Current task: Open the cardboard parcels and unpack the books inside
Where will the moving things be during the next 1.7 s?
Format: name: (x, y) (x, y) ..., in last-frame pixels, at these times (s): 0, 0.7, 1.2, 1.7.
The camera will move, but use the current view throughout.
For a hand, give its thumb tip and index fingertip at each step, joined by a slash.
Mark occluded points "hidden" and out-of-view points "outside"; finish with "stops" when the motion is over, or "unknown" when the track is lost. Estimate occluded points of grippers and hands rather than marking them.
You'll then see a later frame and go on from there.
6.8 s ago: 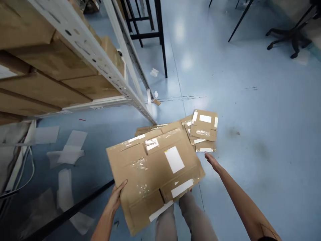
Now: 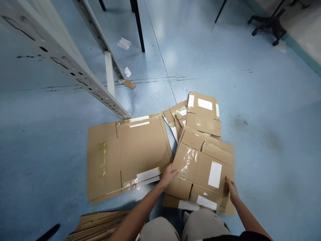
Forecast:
flattened cardboard box with white labels: (203, 171) (129, 158) (134, 155) (131, 160)
left hand: (179, 171)/(178, 164) (91, 174)/(91, 174) (94, 171)/(94, 168) (90, 175)/(89, 169)
right hand: (227, 176)/(227, 180) (157, 149)/(159, 148) (163, 149)/(166, 147) (161, 158)/(166, 153)

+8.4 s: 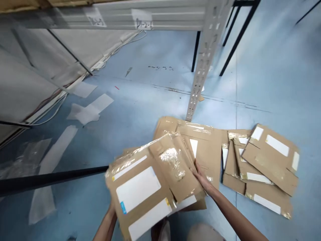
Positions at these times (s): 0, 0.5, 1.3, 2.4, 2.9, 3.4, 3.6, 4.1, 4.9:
stack of flattened cardboard boxes: (153, 182) (181, 144) (182, 145) (182, 147) (182, 147) (182, 147) (182, 147) (182, 147) hidden
right hand: (190, 168)/(195, 159) (209, 150)/(211, 148) (208, 153)/(206, 147) unknown

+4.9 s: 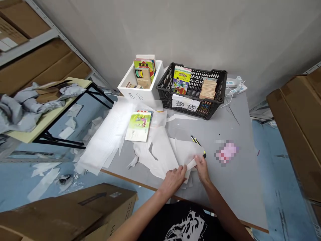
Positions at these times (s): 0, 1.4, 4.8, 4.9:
green and white book: (139, 126) (139, 127) (189, 137) (189, 137)
white foam sheet: (183, 155) (170, 167) (162, 174) (167, 176)
left hand: (183, 176)/(184, 168) (131, 133)/(124, 131) (138, 169)/(140, 170) (138, 170)/(139, 171)
right hand: (195, 156)/(193, 155) (153, 135)/(154, 132) (184, 165)/(184, 167) (189, 164)/(190, 165)

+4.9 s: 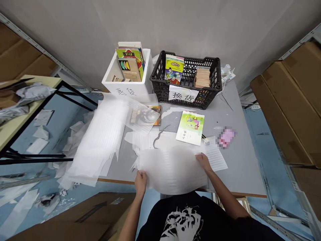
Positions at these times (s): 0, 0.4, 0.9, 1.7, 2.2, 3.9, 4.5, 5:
white foam sheet: (172, 171) (173, 166) (172, 169) (172, 171) (172, 171) (186, 170) (117, 142) (118, 143)
thin white foam sheet: (144, 115) (144, 115) (133, 119) (130, 130) (174, 160) (166, 173) (84, 145) (73, 146)
left hand: (143, 171)/(144, 172) (145, 175)/(143, 175) (134, 160)/(129, 158) (107, 137)/(109, 139) (146, 165)/(143, 166) (138, 177)/(141, 173) unknown
right hand: (195, 154)/(196, 156) (199, 150)/(200, 148) (152, 136)/(153, 135) (171, 140)/(175, 141) (214, 163)/(216, 161) (212, 160)/(213, 161) (121, 110)/(125, 112) (114, 106)/(120, 103)

